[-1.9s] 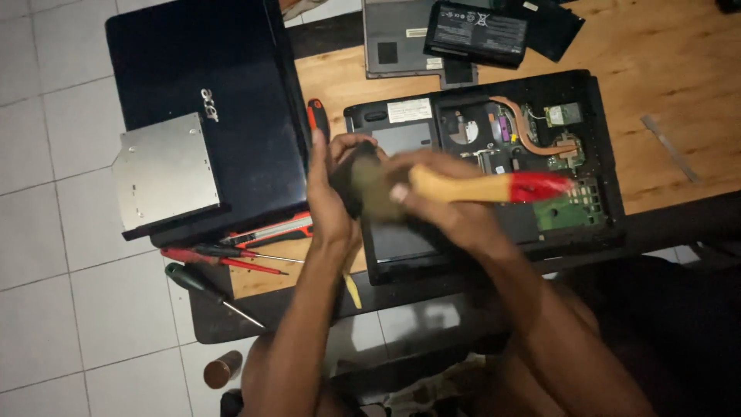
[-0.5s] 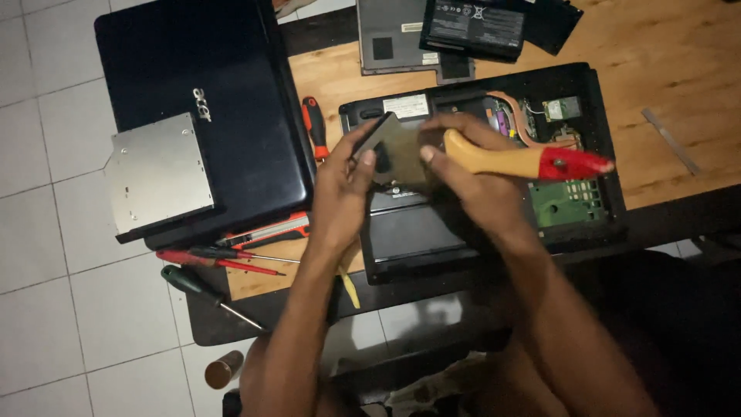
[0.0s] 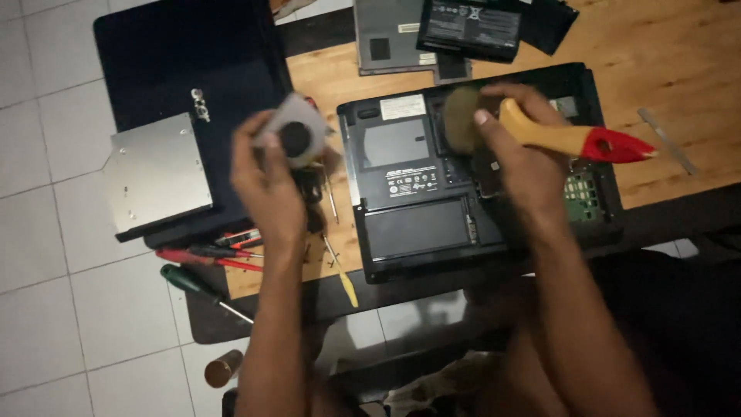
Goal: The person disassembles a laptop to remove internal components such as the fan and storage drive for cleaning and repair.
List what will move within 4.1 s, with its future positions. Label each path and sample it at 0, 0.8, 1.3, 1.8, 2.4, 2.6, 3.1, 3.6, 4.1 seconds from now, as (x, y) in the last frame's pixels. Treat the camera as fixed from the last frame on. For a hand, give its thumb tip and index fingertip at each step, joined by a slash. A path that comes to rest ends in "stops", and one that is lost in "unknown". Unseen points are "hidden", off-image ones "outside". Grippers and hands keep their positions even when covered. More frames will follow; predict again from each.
paintbrush with yellow and red handle: (538, 132) (506, 141) (494, 163) (480, 155) (505, 142) (507, 143) (429, 255) (520, 210) (582, 162)
small laptop cooling fan: (295, 136) (248, 154) (248, 149) (244, 167) stops
silver optical drive: (157, 175) (157, 175) (157, 175) (153, 156) (104, 130) (261, 145) (324, 145) (364, 155) (420, 176)
left hand: (275, 141)/(279, 119) (282, 139)/(224, 125) (278, 137)/(227, 120) (187, 160)/(92, 166) (189, 168)/(122, 114) (234, 164)/(259, 136) (285, 165)/(336, 123) (386, 190)/(368, 117) (432, 228)/(416, 141)
right hand: (477, 122)/(482, 96) (453, 127)/(458, 109) (443, 174)/(432, 160) (438, 171)/(425, 155) (477, 155)/(451, 128) (488, 142)/(479, 95) (374, 232)/(367, 206) (451, 200)/(445, 157) (523, 149)/(517, 119)

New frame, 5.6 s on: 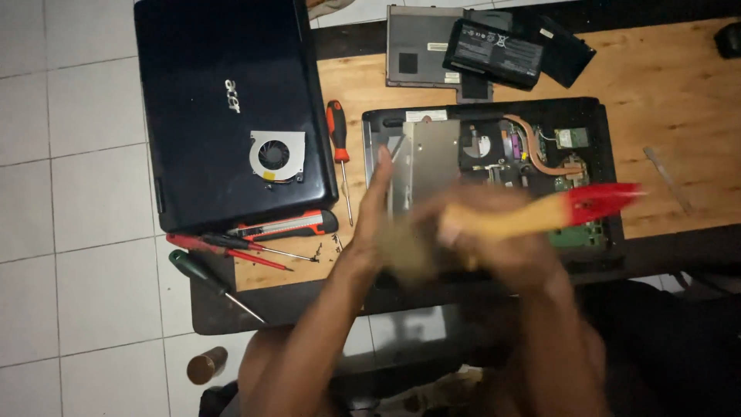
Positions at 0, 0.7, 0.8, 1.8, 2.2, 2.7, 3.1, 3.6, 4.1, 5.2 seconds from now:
paintbrush with yellow and red handle: (504, 222) (613, 167) (624, 163) (587, 177) (590, 160) (478, 205) (440, 209) (451, 252) (448, 260) (530, 111)
silver optical drive: (425, 168) (450, 209) (454, 211) (232, 133) (230, 134) (204, 130) (217, 140) stops
left hand: (382, 155)/(436, 161) (451, 267)/(473, 168) (447, 275)/(473, 176) (308, 168)/(206, 101) (287, 142)/(216, 111) (255, 117)/(200, 100) (307, 141)/(308, 126) (337, 153)/(341, 140) (331, 144)/(334, 133) (423, 205)/(431, 165)
right hand: (453, 232)/(431, 207) (577, 152)/(568, 127) (579, 148)/(572, 123) (537, 168)/(535, 139) (548, 156)/(545, 133) (447, 223)/(443, 209) (410, 227)/(398, 215) (415, 248)/(406, 239) (402, 261)/(392, 255) (499, 109)/(499, 87)

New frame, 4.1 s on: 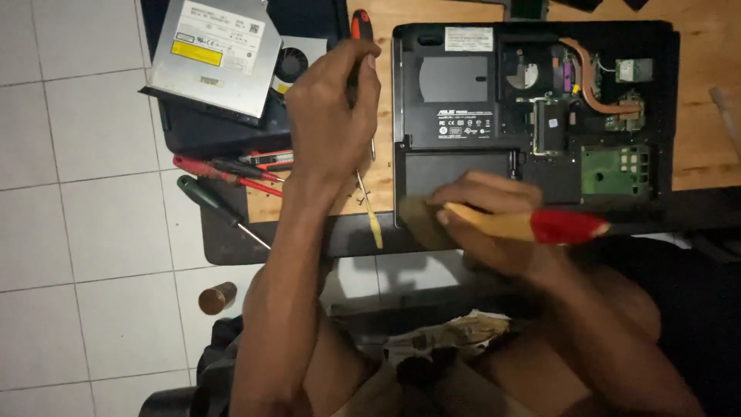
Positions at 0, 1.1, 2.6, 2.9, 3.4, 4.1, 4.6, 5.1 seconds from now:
paintbrush with yellow and red handle: (492, 222) (621, 48) (711, 153) outside (711, 159) (688, 210) outside (691, 67)
left hand: (371, 65)/(376, 51) (462, 156)/(479, 108) (463, 162)/(478, 88) (455, 152)/(474, 87) (454, 148)/(476, 82) (451, 143)/(470, 78) (539, 255)/(581, 240) (528, 216)/(560, 167)
right hand: (437, 218)/(426, 210) (580, 42)/(588, 11) (666, 144)/(668, 168) (728, 115)/(696, 125) (671, 154)/(674, 144) (635, 197)/(634, 189) (721, 168)/(705, 162) (659, 36)/(652, 25)

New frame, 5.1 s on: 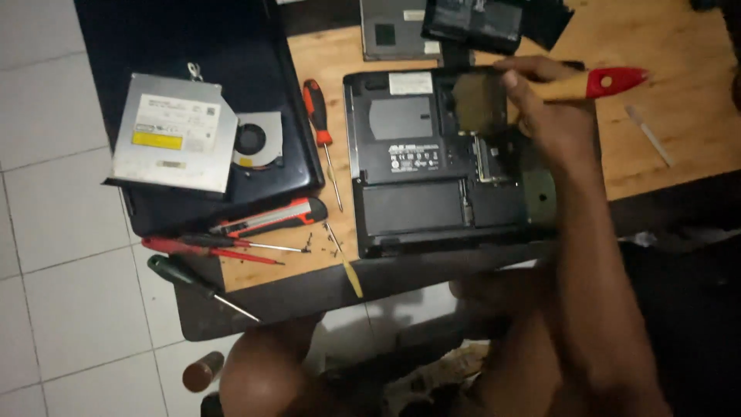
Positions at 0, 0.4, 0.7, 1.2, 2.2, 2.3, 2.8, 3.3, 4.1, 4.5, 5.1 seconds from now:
paintbrush with yellow and red handle: (544, 91) (564, 93) (607, 100) (550, 95) (492, 51) (497, 45) (490, 71) (412, 115) (349, 124) (215, 103) (145, 114)
left hand: (426, 243)/(435, 198) (469, 249)/(477, 190) (463, 244)/(475, 189) (458, 256)/(467, 198) (453, 248)/(459, 204) (452, 249)/(458, 205) (450, 251)/(457, 207) (453, 250)/(458, 204) (356, 168)/(314, 126) (237, 157)/(181, 99) (177, 146)/(110, 125)
right hand: (512, 73)/(507, 64) (534, 73)/(525, 69) (561, 71)/(564, 68) (503, 86)/(515, 58) (455, 43)/(464, 22) (459, 41)/(469, 22) (462, 61)/(464, 47) (380, 118)/(378, 95) (481, 112)/(440, 90) (563, 91)/(551, 93) (541, 89)/(540, 124)

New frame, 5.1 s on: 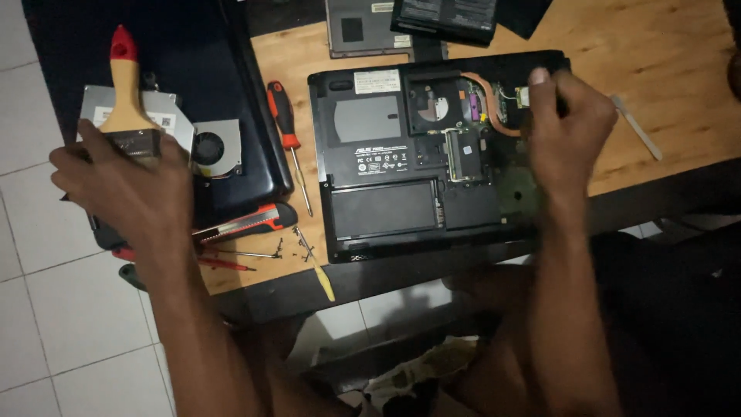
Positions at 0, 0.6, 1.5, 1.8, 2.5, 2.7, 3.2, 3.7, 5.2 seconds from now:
paintbrush with yellow and red handle: (127, 110) (135, 124) stops
orange and black screwdriver: (289, 140) (289, 140) (301, 138) (300, 132) (412, 170) (435, 156) (438, 146) (579, 121) (367, 157)
left hand: (162, 143)/(91, 123) (296, 166)/(287, 165) (312, 186)/(295, 184) (308, 174)/(287, 173) (422, 206)/(429, 211) (428, 208)/(444, 228) (426, 207)/(443, 229) (345, 172)/(354, 155) (325, 166)/(319, 169)
right hand: (542, 78)/(540, 116) (579, 74)/(565, 108) (545, 90)/(547, 121) (508, 110)/(516, 135) (449, 131)/(461, 76) (474, 113)/(488, 60) (479, 99)/(496, 59) (599, 69)/(603, 43) (574, 127)/(567, 129)

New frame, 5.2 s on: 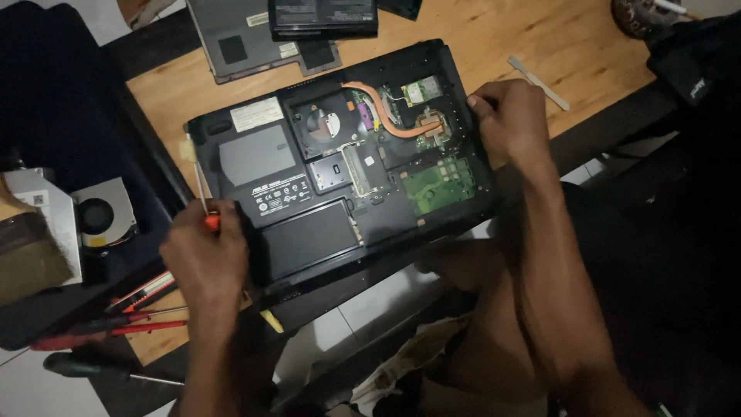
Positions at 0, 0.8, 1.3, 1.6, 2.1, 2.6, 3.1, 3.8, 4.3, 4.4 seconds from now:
orange and black screwdriver: (212, 219) (273, 234) (494, 77) (471, 77) (520, 43) (561, 43) (574, 45) (554, 43) (544, 39) (541, 40)
black Asus laptop with exposed internals: (342, 170) (337, 167) (334, 179) (339, 180) (338, 181) (336, 178) (341, 176) (337, 175) (341, 187) (340, 191)
left hand: (231, 208)/(227, 212) (254, 230)/(288, 215) (227, 209)/(178, 184) (243, 179)/(187, 160) (202, 183)/(161, 172) (180, 211)/(136, 189) (175, 207)/(147, 184) (184, 201)/(151, 178) (189, 206)/(137, 177) (191, 207)/(139, 177)
right hand: (475, 101)/(470, 103) (311, 285)/(299, 244) (469, 107)/(490, 108) (431, 123)/(469, 111) (474, 76)/(496, 82) (515, 70)/(522, 82) (528, 80)/(532, 79) (513, 75)/(515, 80) (514, 61)/(509, 72) (513, 63)/(508, 76)

